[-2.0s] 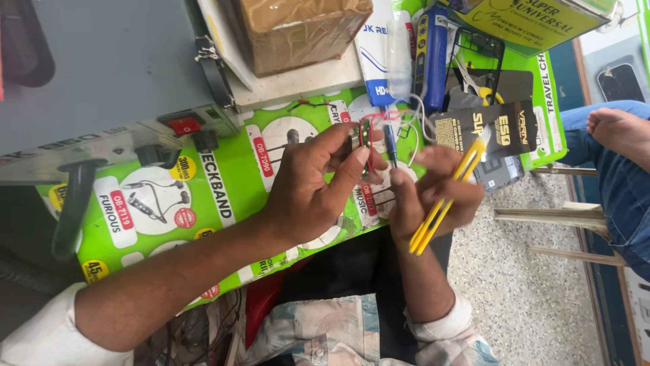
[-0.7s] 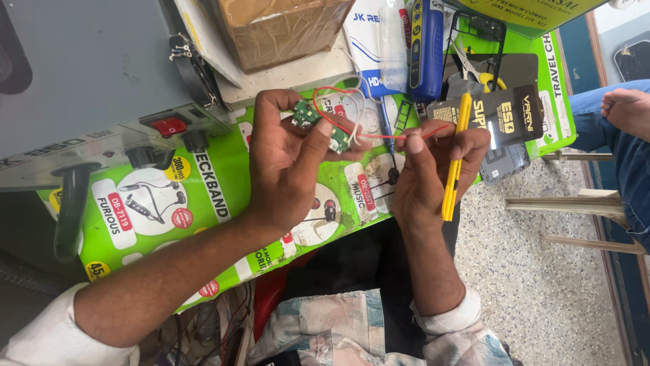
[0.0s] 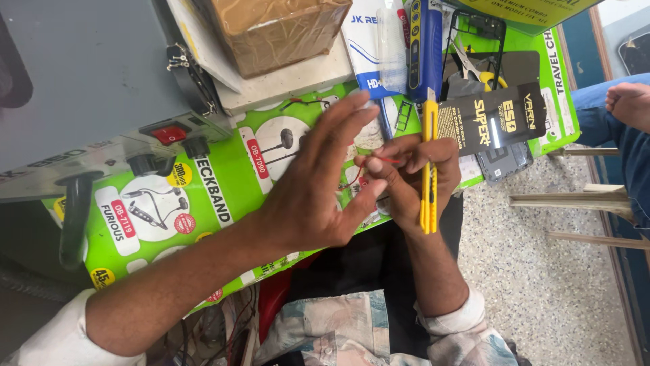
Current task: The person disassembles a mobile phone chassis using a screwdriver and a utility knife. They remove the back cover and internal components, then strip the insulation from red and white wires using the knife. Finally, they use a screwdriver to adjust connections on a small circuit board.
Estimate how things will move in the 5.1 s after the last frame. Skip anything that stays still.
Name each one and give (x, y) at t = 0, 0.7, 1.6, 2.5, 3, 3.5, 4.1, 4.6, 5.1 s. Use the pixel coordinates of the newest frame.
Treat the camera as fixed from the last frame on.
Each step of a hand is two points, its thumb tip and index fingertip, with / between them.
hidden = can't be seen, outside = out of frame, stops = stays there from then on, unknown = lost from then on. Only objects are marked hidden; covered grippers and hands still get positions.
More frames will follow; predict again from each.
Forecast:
yellow utility knife: (430, 166) (432, 167) (394, 209) (363, 211) (364, 207) (361, 213) (363, 218) (367, 221) (366, 227)
left hand: (370, 185)/(365, 115) (332, 146)/(326, 139) (318, 172)/(313, 161) (322, 178)/(315, 158) (317, 192)/(313, 187) (321, 198)/(317, 194) (323, 199)/(316, 197) (318, 196)/(312, 192) (307, 191)/(306, 188)
right hand: (378, 161)/(418, 158) (395, 144)/(418, 155) (371, 184)/(387, 187) (342, 186)/(350, 190) (345, 189)/(351, 187) (345, 193)/(349, 192) (347, 196)/(352, 199) (350, 197)/(358, 210) (351, 206)/(355, 211)

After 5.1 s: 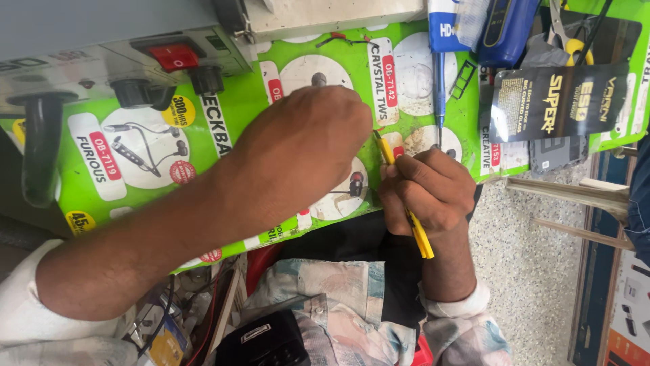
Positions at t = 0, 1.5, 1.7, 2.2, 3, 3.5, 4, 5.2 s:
yellow utility knife: (404, 196) (433, 181) (438, 185) (443, 187) (475, 154) (451, 160) (450, 165) (473, 162)
left hand: (345, 144)/(345, 141) (406, 114)/(409, 125) (408, 115)/(411, 126) (410, 125)/(415, 126) (417, 148)/(417, 150) (416, 144)/(409, 149) (422, 156)/(410, 156) (438, 125)/(403, 138)
right hand: (390, 170)/(395, 177) (410, 163)/(427, 166) (409, 167)/(429, 165) (428, 164)/(446, 162) (442, 137)/(457, 120) (423, 135)/(435, 129) (426, 138)/(439, 126) (439, 136)/(462, 125)

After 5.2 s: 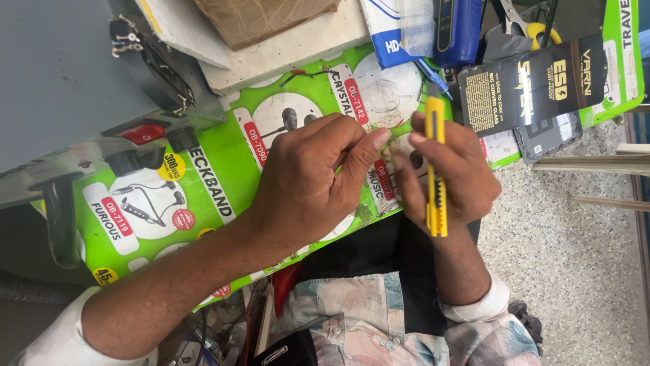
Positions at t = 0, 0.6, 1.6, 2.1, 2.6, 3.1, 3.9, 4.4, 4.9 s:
yellow utility knife: (437, 166) (423, 164) (428, 179) (424, 180) (403, 189) (392, 183) (383, 188) (407, 185) (394, 184)
small green circuit board with red and white wires: hidden (359, 152) (360, 136) (349, 124) hidden hidden hidden hidden hidden
left hand: (383, 140)/(355, 156) (382, 157)/(376, 153) (372, 130)/(367, 133) (361, 125)/(351, 122) (339, 133)/(336, 134) (337, 136)/(334, 138) (337, 134)/(335, 134) (340, 135)/(330, 139) (338, 136)/(329, 140)
right hand: (400, 144)/(416, 132) (391, 142)/(406, 139) (415, 150)/(436, 146) (409, 151)/(428, 148) (377, 155)/(395, 161) (365, 155)/(383, 159) (359, 162)/(370, 165) (378, 150)/(394, 163) (372, 154)/(386, 161)

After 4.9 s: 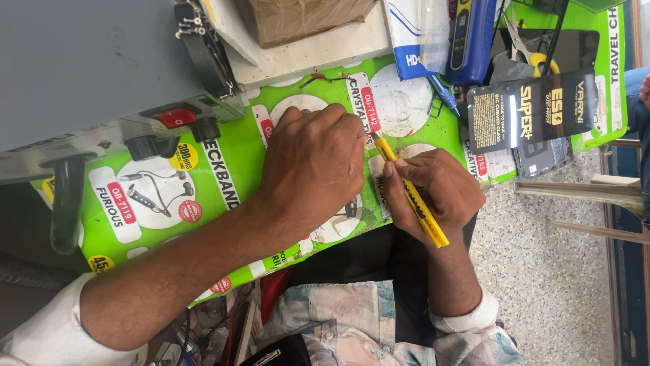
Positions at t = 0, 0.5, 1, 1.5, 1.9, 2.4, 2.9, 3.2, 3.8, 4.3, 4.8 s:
yellow utility knife: (410, 190) (408, 192) (415, 190) (409, 191) (400, 198) (397, 195) (394, 197) (397, 198) (469, 165) (447, 173) (454, 183)
left hand: (362, 141)/(352, 144) (359, 142)/(350, 146) (354, 146)/(350, 143) (363, 144)/(354, 145) (364, 151)/(354, 147) (353, 156)/(349, 143) (359, 149)/(349, 140) (359, 146)/(349, 139) (371, 144)/(372, 131) (398, 161)/(406, 137) (404, 168)/(419, 148)
right hand: (390, 161)/(404, 168) (389, 162)/(402, 171) (393, 159)/(406, 166) (386, 163)/(402, 173) (379, 173)/(391, 176) (376, 172)/(387, 172) (377, 172)/(386, 176) (382, 173)/(388, 177) (447, 153)/(444, 134) (420, 152)/(428, 141) (426, 175)/(429, 162)

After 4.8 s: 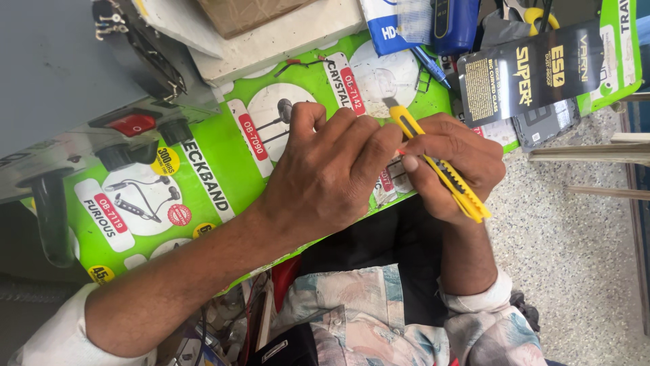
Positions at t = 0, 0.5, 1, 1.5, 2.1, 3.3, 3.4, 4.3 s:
yellow utility knife: (439, 163) (439, 163) (429, 164) (428, 165) (429, 169) (468, 149) (465, 145) (445, 161)
small green circuit board with red and white wires: hidden hidden hidden hidden hidden (413, 160) (405, 158) (360, 164)
left hand: (380, 152)/(391, 130) (376, 154)/(391, 136) (394, 156)/(390, 143) (386, 158)/(385, 148) (398, 175)/(376, 181) (409, 174)/(407, 168) (402, 168)/(401, 164) (398, 153)/(398, 145)
right hand: (408, 156)/(410, 142) (407, 160)/(407, 147) (401, 158)/(405, 135) (400, 153)/(403, 136) (398, 155)/(404, 138) (444, 119)/(444, 115) (444, 118)/(443, 110) (408, 141)/(419, 138)

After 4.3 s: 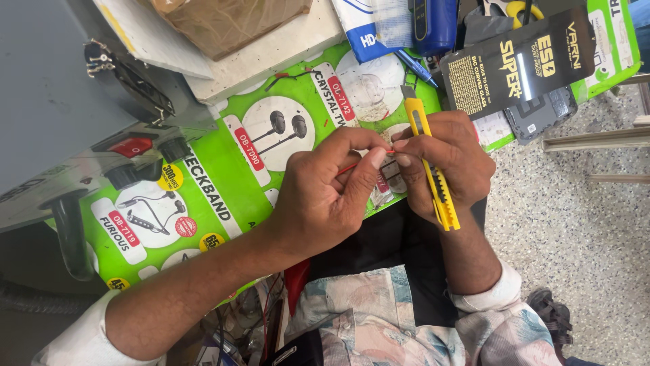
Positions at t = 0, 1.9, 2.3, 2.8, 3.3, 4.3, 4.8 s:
yellow utility knife: (432, 163) (470, 158) (466, 158) (466, 156) (463, 140) (483, 57) (479, 56)
small green circuit board with red and white wires: (347, 170) hidden hidden hidden (358, 166) (354, 111) (326, 74)
left hand: (381, 157)/(382, 150) outside/(406, 365) (404, 360)/(393, 356) (394, 359)/(379, 354) (393, 175)/(395, 166) (347, 132)/(361, 59) (345, 98)/(337, 48)
right hand: (394, 145)/(405, 142) (451, 143)/(450, 134) (446, 143)/(444, 135) (445, 139)/(445, 133) (438, 123)/(439, 117) (428, 26)/(462, 28) (440, 27)/(461, 27)

